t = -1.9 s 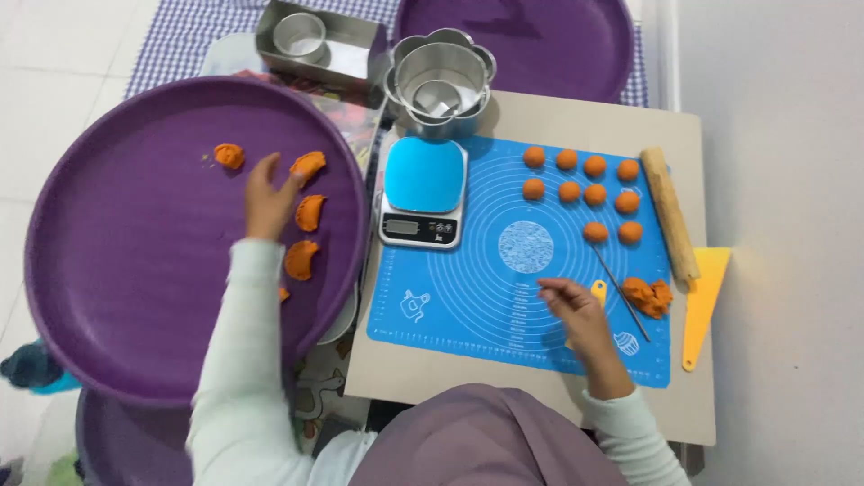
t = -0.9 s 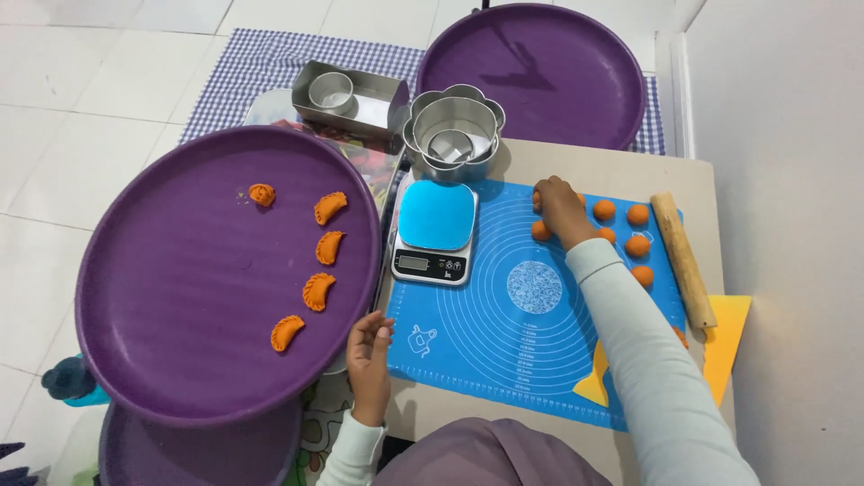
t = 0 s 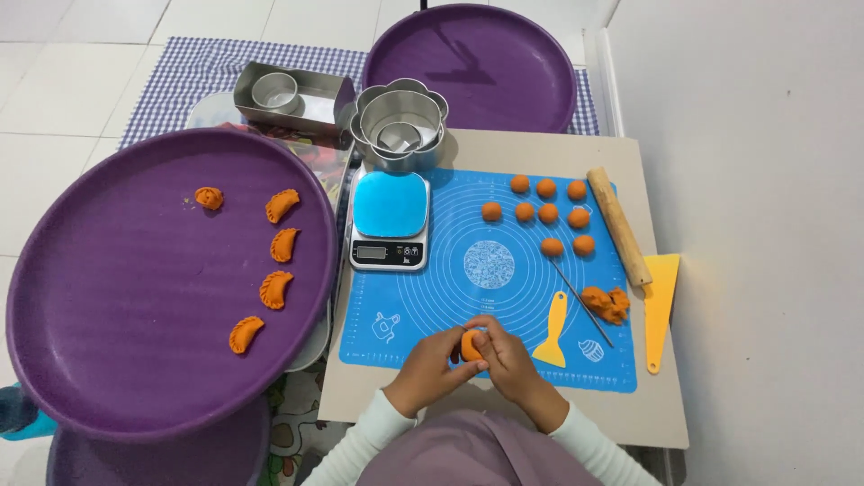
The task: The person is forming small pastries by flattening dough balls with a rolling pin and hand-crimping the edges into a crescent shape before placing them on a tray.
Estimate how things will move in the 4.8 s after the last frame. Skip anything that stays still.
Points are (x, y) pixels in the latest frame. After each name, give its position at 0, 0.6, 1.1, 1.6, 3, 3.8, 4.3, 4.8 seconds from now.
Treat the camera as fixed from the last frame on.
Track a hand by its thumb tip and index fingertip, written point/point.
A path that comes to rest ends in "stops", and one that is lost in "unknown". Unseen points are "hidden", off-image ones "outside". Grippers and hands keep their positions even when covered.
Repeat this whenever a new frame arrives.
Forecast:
left hand: (485, 363)/(476, 349) (457, 355)/(470, 361) (466, 347)/(476, 360) (463, 345)/(471, 362) (458, 341)/(481, 336) (458, 346)/(468, 337) (473, 357)/(478, 324) (467, 352)/(472, 338)
right hand: (477, 335)/(465, 330) (463, 365)/(449, 326) (471, 331)/(458, 336) (464, 354)/(440, 330) (462, 342)/(448, 338) (453, 373)/(447, 326) (477, 338)/(467, 335) (475, 350)/(456, 319)

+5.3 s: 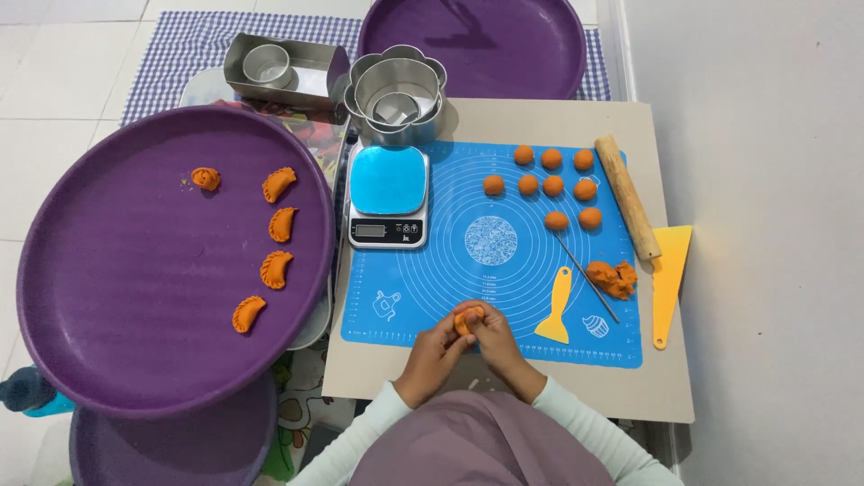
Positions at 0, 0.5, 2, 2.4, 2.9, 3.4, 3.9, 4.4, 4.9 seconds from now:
orange dough ball: (467, 319) (458, 326) (455, 327) (465, 338) (468, 327) (488, 317) (468, 331) (478, 327) (466, 326)
left hand: (473, 338)/(470, 311) (454, 322)/(463, 324) (455, 321)/(461, 317) (456, 329)/(469, 336) (468, 337)/(463, 303) (452, 325)/(466, 312) (463, 325)/(474, 313) (462, 327)/(480, 317) (471, 336)/(467, 318)
right hand: (470, 310)/(456, 310) (462, 327)/(447, 305) (470, 327)/(449, 305) (464, 348)/(453, 311) (451, 334)/(450, 318) (495, 311)/(481, 290) (476, 332)/(456, 301) (472, 337)/(460, 328) (495, 315)/(459, 328)

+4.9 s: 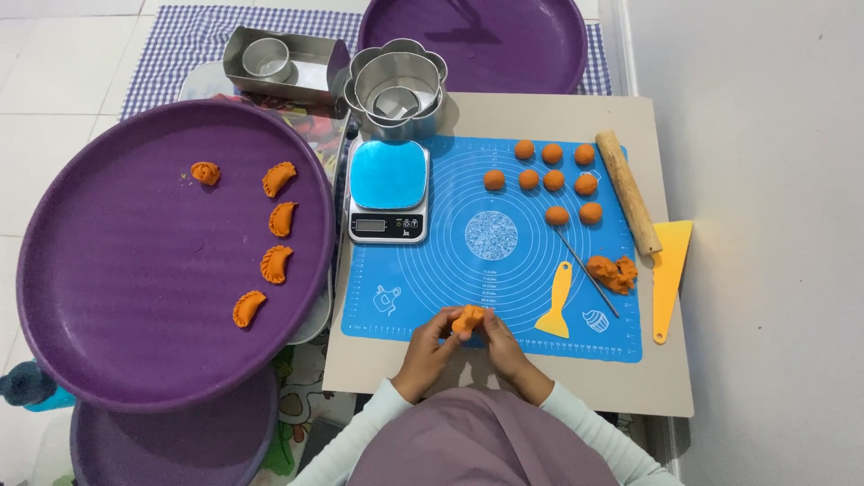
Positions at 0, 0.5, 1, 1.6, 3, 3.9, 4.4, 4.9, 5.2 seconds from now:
orange dough ball: (467, 320) (462, 329) (469, 329) (454, 327) (452, 332) (464, 328) (453, 325) (459, 337) (460, 329)
left hand: (471, 330)/(468, 312) (461, 327)/(468, 317) (479, 349)/(479, 336) (453, 326)/(463, 326) (459, 338)/(458, 337) (473, 334)/(479, 316) (452, 322)/(465, 326) (467, 347)/(480, 347) (468, 342)/(481, 329)
right hand: (496, 309)/(459, 322) (464, 338)/(450, 312) (466, 334)/(457, 325) (470, 327)/(450, 313) (459, 317)/(434, 312) (456, 330)/(452, 328) (470, 316)/(441, 307) (454, 344)/(445, 337) (454, 323)/(444, 326)

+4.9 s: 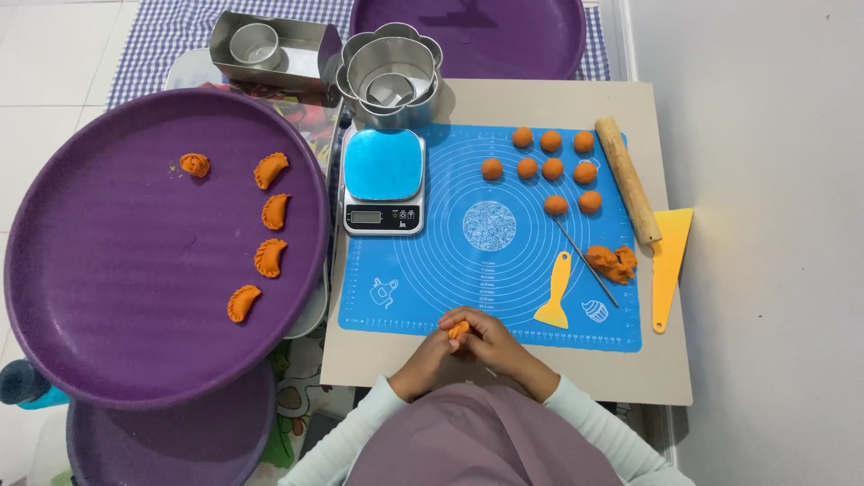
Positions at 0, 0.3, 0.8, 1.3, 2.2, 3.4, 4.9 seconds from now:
left hand: (466, 341)/(479, 340) (467, 336)/(479, 322) (461, 323)/(468, 348) (458, 328)/(469, 331) (476, 338)/(482, 331) (464, 326)/(477, 341) (446, 320)/(455, 332)
right hand: (452, 338)/(443, 330) (452, 317)/(442, 319) (454, 342)/(443, 316) (468, 337)/(441, 328) (459, 335)/(445, 320) (464, 341)/(459, 331) (493, 301)/(484, 309)

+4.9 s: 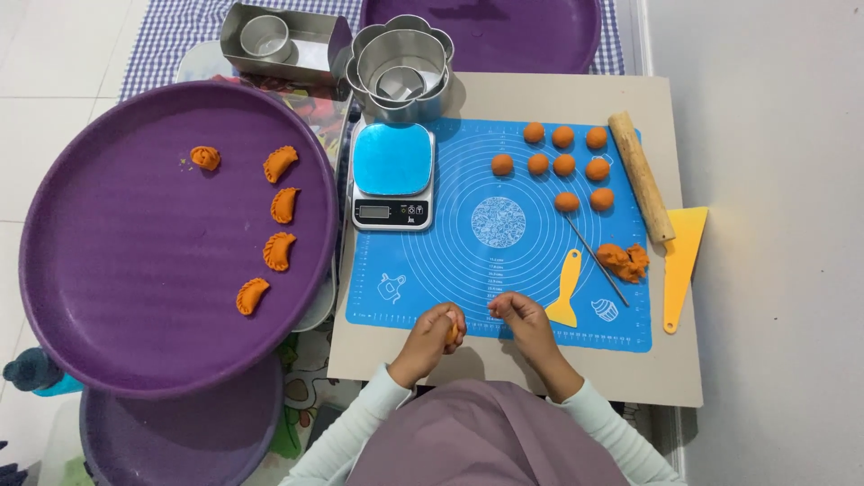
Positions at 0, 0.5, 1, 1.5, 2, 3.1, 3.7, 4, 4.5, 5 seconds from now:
orange dough ball: (450, 331) (439, 309) (444, 322) (446, 326) (451, 318) (441, 318) (434, 309) (436, 319) (463, 343) (472, 354)
small pinch of orange dough: (495, 311) (496, 310) (494, 311) (493, 312) hidden hidden (517, 305) hidden hidden hidden
left hand: (452, 316)/(461, 328) (451, 306)/(452, 291) (449, 299)/(457, 320) (449, 309)/(467, 286) (444, 301)/(465, 302) (449, 303)/(460, 305) (448, 305)/(452, 306) (440, 301)/(457, 297) (463, 329)/(467, 301) (485, 337)/(502, 337)
right hand: (500, 298)/(491, 305) (503, 295)/(490, 304) (501, 295)/(489, 304) (499, 295)/(488, 307) (513, 294)/(495, 307) (496, 300)/(489, 287) (537, 288)/(507, 307) (514, 296)/(501, 310) (467, 336)/(460, 323) (477, 342)/(477, 339)

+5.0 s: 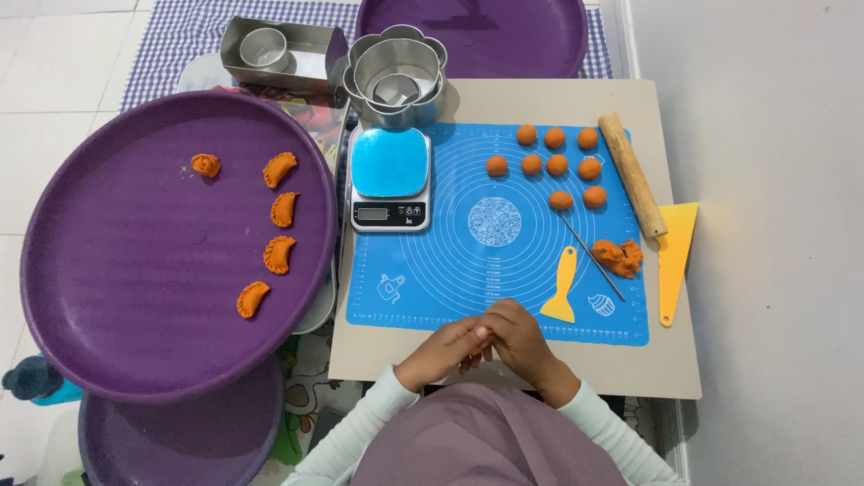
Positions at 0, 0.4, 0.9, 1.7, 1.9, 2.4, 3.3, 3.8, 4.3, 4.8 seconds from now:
orange dough ball: (473, 346) (487, 345) (472, 348) (440, 340) (429, 337) (435, 326) (446, 308) (473, 300) (501, 291) (470, 307)
small pinch of orange dough: hidden (510, 332) (530, 300) (503, 317) (499, 321) (599, 274) hidden hidden hidden hidden
left hand: (484, 327)/(502, 328) (498, 330)/(500, 348) (484, 335)/(488, 354) (444, 314)/(454, 340) (410, 301)/(428, 340) (425, 298)/(438, 309) (441, 297)/(453, 293) (443, 307)/(455, 284) (457, 314)/(473, 299) (477, 321)/(467, 299)
right hand: (477, 333)/(477, 331) (497, 330)/(497, 333) (523, 296)/(522, 308) (491, 320)/(484, 305) (491, 320)/(485, 323) (588, 269)/(595, 262) (613, 255)/(629, 232) (473, 330)/(462, 315) (529, 270)/(499, 283) (472, 308)/(470, 290)

